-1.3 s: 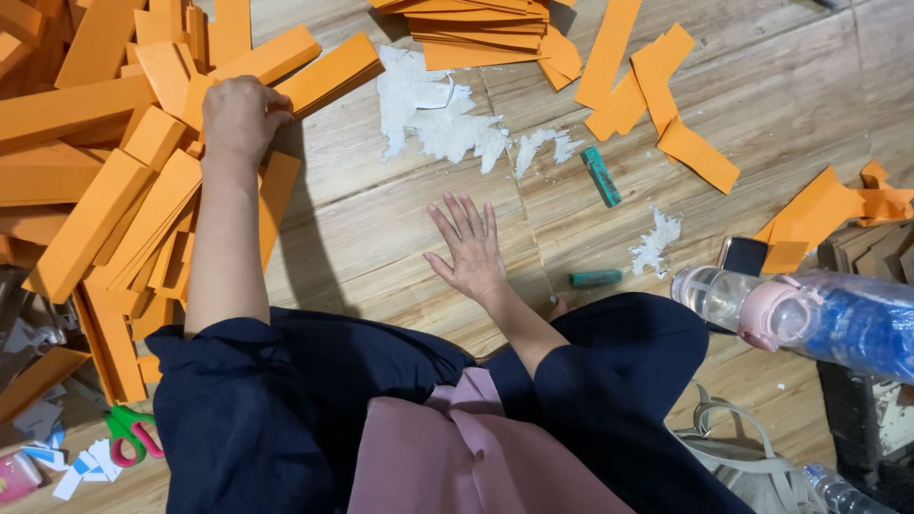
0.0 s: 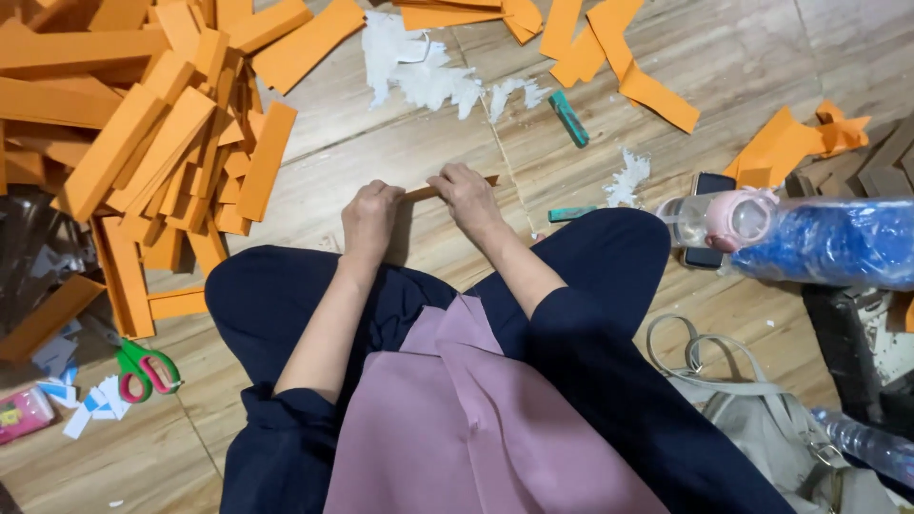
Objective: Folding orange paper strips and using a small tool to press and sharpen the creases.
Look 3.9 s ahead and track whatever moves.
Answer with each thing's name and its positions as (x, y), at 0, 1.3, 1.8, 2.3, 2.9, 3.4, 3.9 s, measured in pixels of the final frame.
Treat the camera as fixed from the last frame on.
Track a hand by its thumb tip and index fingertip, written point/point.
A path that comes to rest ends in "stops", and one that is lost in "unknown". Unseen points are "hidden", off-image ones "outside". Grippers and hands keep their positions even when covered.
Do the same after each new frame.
orange paper strip: (431, 191) (423, 177) (423, 177) (423, 179) (444, 174) stops
left hand: (400, 195)/(399, 196) (395, 192)/(393, 195) (392, 196)/(391, 195) (391, 182)/(387, 166) (439, 185)/(431, 186) (447, 186)/(434, 188) (447, 189)/(434, 189)
right hand: (436, 187)/(430, 187) (429, 184)/(431, 181) (430, 181)/(436, 176) (429, 186)/(436, 180) (456, 177)/(461, 175) (459, 175)/(467, 173) (478, 172)/(483, 172)

